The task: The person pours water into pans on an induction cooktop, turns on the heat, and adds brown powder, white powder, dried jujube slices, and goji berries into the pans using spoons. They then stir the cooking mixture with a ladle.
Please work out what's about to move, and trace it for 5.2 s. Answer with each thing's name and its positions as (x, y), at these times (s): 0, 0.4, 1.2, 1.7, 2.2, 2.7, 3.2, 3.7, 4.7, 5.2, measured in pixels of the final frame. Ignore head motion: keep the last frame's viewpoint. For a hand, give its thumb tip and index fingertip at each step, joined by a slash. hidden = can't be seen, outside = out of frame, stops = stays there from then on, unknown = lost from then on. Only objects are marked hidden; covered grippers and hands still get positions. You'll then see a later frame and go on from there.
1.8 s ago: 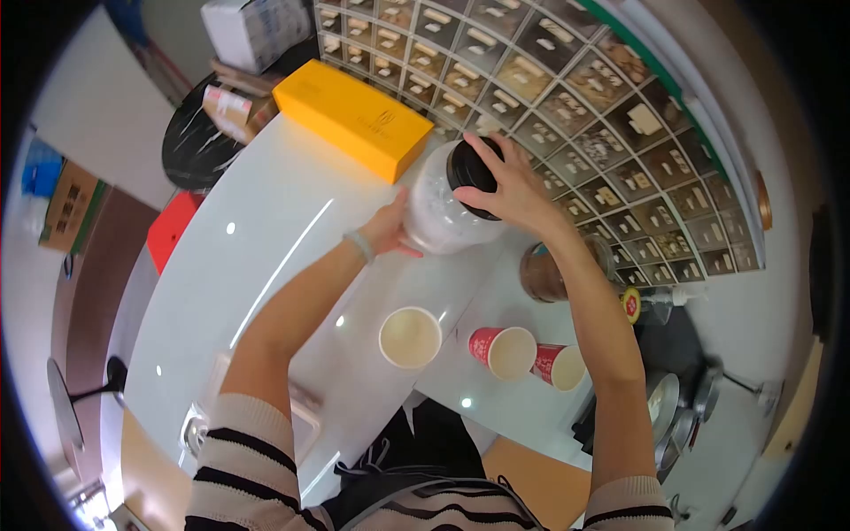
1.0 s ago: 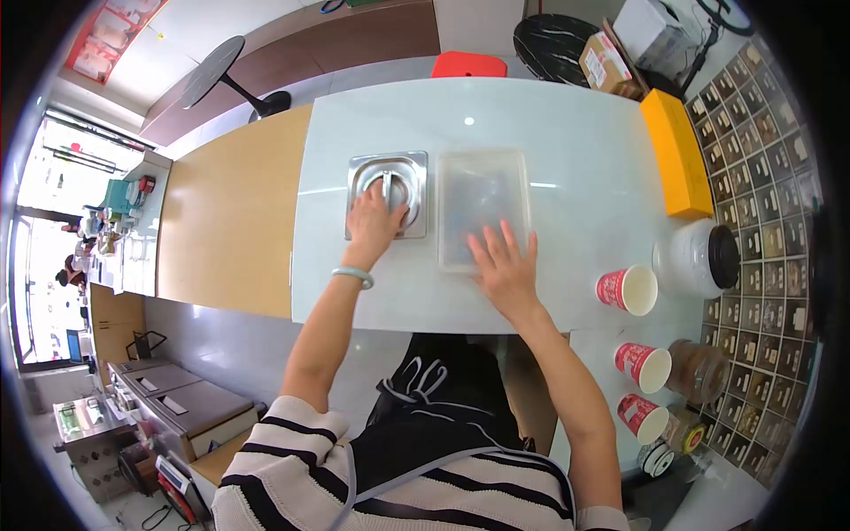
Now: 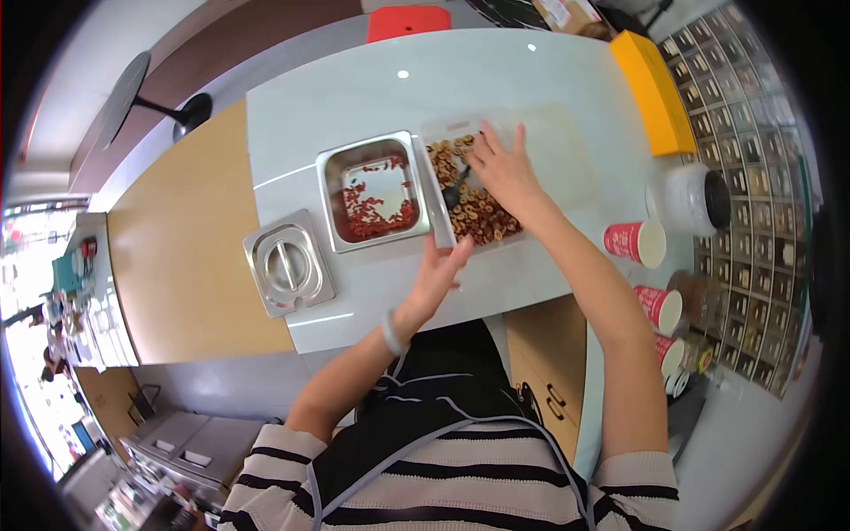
plastic box of jujube slices: (471, 186) (492, 193) (632, 455) (656, 492) (658, 488) (670, 458) (672, 447) (668, 479) (675, 451) (641, 512)
black plastic spoon: (460, 183) (480, 216) (637, 440) (656, 479) (661, 470) (681, 490) (687, 491) (677, 464) (680, 508) (645, 513)
left hand: (461, 247)/(424, 230) (460, 260)/(447, 219) (675, 415)/(671, 406) (688, 470)/(685, 462) (688, 466)/(682, 459) (707, 443)/(701, 431) (710, 435)/(703, 425) (698, 459)/(694, 451) (716, 444)/(711, 437) (675, 506)/(672, 498)
right hand: (488, 170)/(475, 155) (502, 211)/(497, 202) (620, 448)/(620, 443) (644, 482)/(644, 476) (653, 471)/(652, 464) (668, 493)/(669, 486) (664, 498)/(676, 491) (669, 462)/(666, 460) (658, 509)/(670, 504) (637, 511)/(634, 510)

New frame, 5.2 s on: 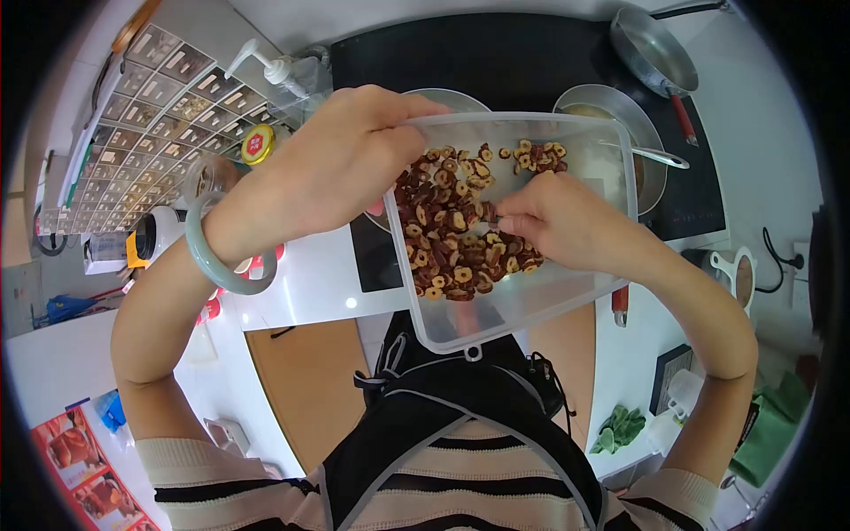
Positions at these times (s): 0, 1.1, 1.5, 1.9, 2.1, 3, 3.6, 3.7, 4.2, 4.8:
plastic box of jujube slices: (505, 223) (369, 172) (201, 392) (208, 393) stops
steel container of goji berries: (227, 435) (227, 435) (227, 435) (227, 435) (227, 435) (189, 404) (342, 301) (363, 282) (318, 243) (326, 251)
black plastic spoon: (494, 220) (273, 234) (204, 244) (179, 396) (176, 399) (202, 387) (359, 292) (381, 278) (458, 134) (362, 247)
left hand: (404, 143)/(435, 129) (234, 266)/(246, 230) (214, 451)/(208, 434) (215, 416)/(224, 409) (231, 445)/(243, 431) (173, 397)/(188, 379) (268, 265)/(327, 242) (283, 249)/(341, 226) (234, 249)/(267, 226) (268, 229)/(310, 207)
right hand: (514, 228)/(519, 230) (664, 131)/(651, 108) (217, 254)/(202, 241) (181, 396)/(175, 393) (179, 401)/(175, 398) (213, 392)/(194, 380) (386, 305)/(369, 289) (408, 287)/(389, 270) (487, 157)/(470, 133) (405, 267)/(382, 245)

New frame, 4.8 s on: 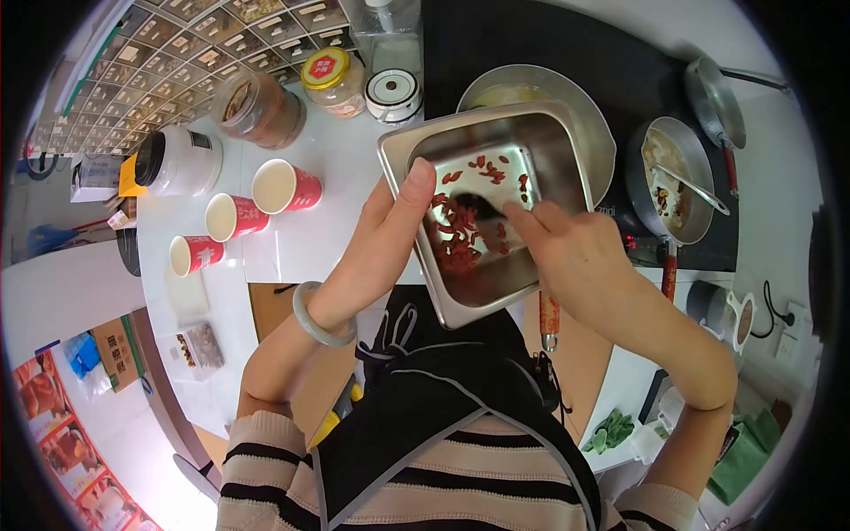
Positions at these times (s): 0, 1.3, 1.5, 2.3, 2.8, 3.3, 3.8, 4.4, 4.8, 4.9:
steel container of goji berries: (487, 210) (543, 193) (617, 225) (663, 242) (673, 240) (681, 231) (685, 224) (623, 171) (544, 280) (445, 344)
black plastic spoon: (494, 212) (558, 212) (558, 255) (606, 248) (627, 236) (647, 226) (660, 217) (706, 182) (567, 217) (452, 257)
left hand: (421, 160)/(450, 149) (495, 132)/(509, 124) (593, 159)/(582, 151) (662, 193)/(633, 177) (674, 190)/(645, 173) (681, 180)/(651, 167) (682, 171)/(654, 168) (585, 124)/(567, 115) (456, 291)/(463, 237) (364, 364)/(378, 307)
right hand: (541, 246)/(522, 217) (596, 258)/(597, 236) (609, 275)/(594, 257) (663, 269)/(649, 254) (679, 260)/(667, 245) (695, 250)/(684, 235) (708, 243)/(695, 229) (726, 216)/(727, 196) (617, 284)/(603, 262) (471, 338)/(439, 330)

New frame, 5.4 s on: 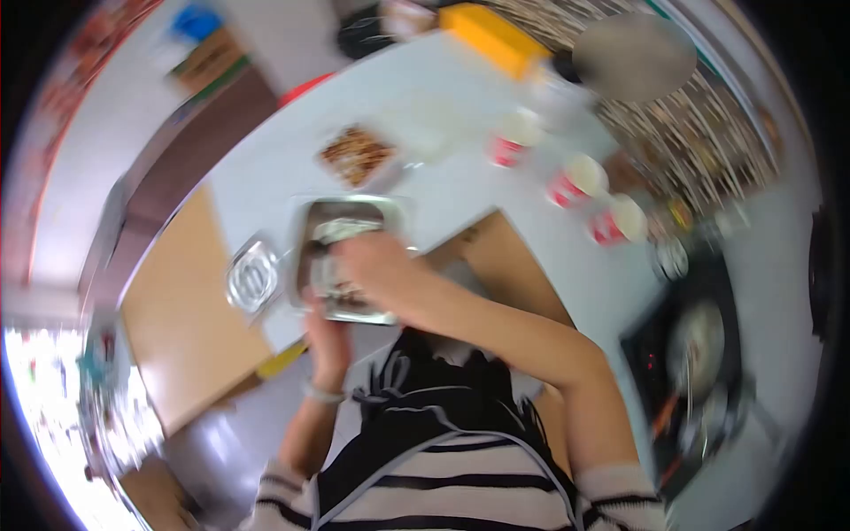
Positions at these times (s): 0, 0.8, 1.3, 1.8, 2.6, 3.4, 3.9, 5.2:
steel container of goji berries: (351, 259) (304, 212) (300, 221) stops
black plastic spoon: (332, 247) (304, 215) (304, 225) stops
steel ladle: (689, 376) (689, 376) (689, 376) (705, 371) (709, 396) (712, 353) (696, 382) (713, 387)
left hand: (311, 294)/(327, 287) (290, 235)/(303, 237) (300, 249)/(304, 258) (679, 401)/(669, 400) (677, 408)/(671, 408) unknown
right hand: (352, 280)/(352, 268) (274, 237)/(279, 221) (693, 404)/(708, 402) (715, 385)/(713, 379) (718, 409)/(717, 404) (710, 389)/(716, 375) (694, 426)/(698, 413) (714, 411)/(718, 404)

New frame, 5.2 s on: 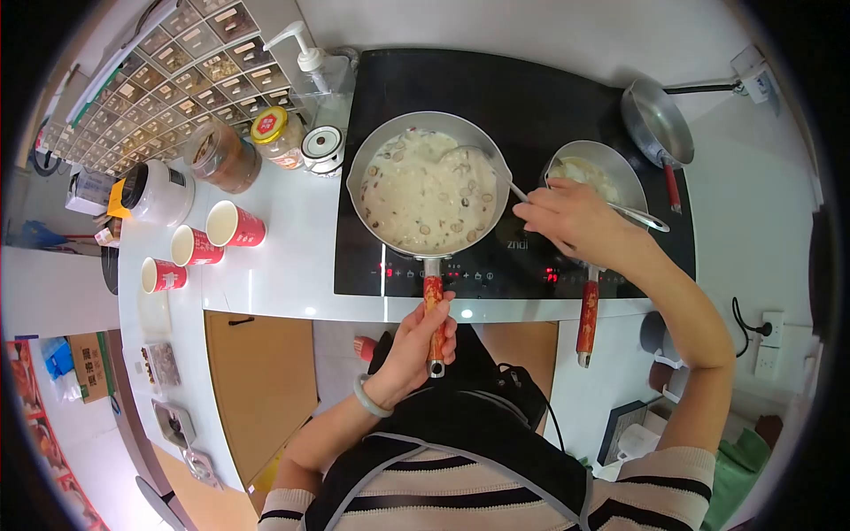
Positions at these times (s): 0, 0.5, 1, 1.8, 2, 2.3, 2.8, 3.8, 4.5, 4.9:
steel ladle: (514, 190) (482, 202) (465, 209) (481, 236) stops
steel ladle: (624, 210) (624, 210) (624, 210) (618, 203) (646, 243) (621, 262) (649, 246) (633, 212) (631, 277) (629, 248)
left hand: (443, 304)/(455, 297) (441, 303)/(455, 297) (442, 301)/(456, 297) (398, 306)/(431, 313) (367, 317)/(400, 324) (350, 322)/(381, 326) (336, 334)/(364, 337) (325, 343)/(353, 342) (336, 333)/(362, 335) (332, 335)/(359, 336)
right hand: (537, 229)/(528, 215) (518, 203)/(507, 200) (504, 268)/(489, 250) (650, 214)/(640, 210) (663, 285)/(661, 267) (645, 313)/(641, 293) (658, 269)/(660, 257) (642, 263)/(642, 240) (655, 333)/(652, 316) (649, 299)/(644, 277)

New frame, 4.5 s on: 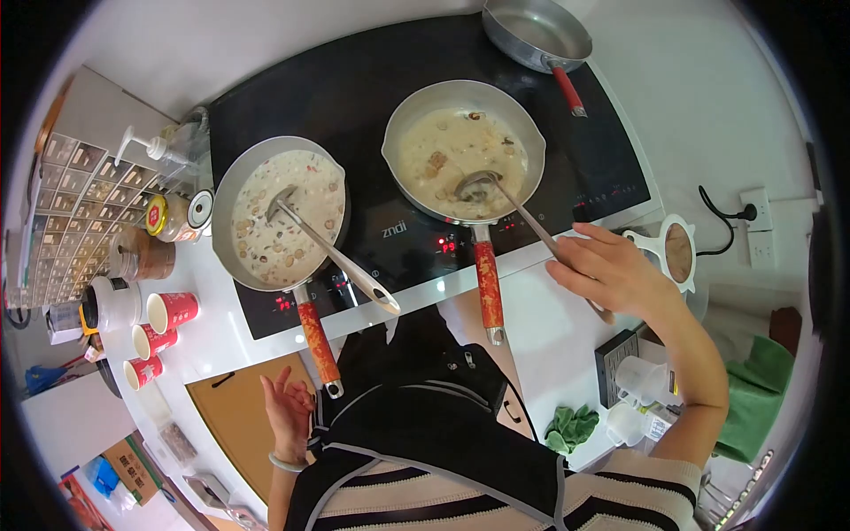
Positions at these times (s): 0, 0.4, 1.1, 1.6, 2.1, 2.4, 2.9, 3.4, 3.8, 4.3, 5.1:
steel ladle: (529, 219) (521, 184) (502, 204) (522, 183) (517, 194) (512, 200) (520, 212) (523, 208) (524, 217) (527, 221) (533, 200)
left hand: (259, 377)/(290, 368) (256, 380)/(286, 369) (258, 379)/(289, 370) (282, 395)/(303, 389) (469, 369)/(460, 330) (499, 313)/(476, 282) (511, 302)/(497, 285) stops
right hand: (576, 281)/(558, 266) (560, 238)/(538, 217) (551, 261)/(527, 244) (550, 232)/(542, 214) (548, 212)/(544, 202) (552, 234)/(545, 222) (559, 265)/(553, 244) (560, 270)/(554, 250) (560, 276)/(556, 258) (566, 280)/(561, 265) (583, 239)/(576, 225)

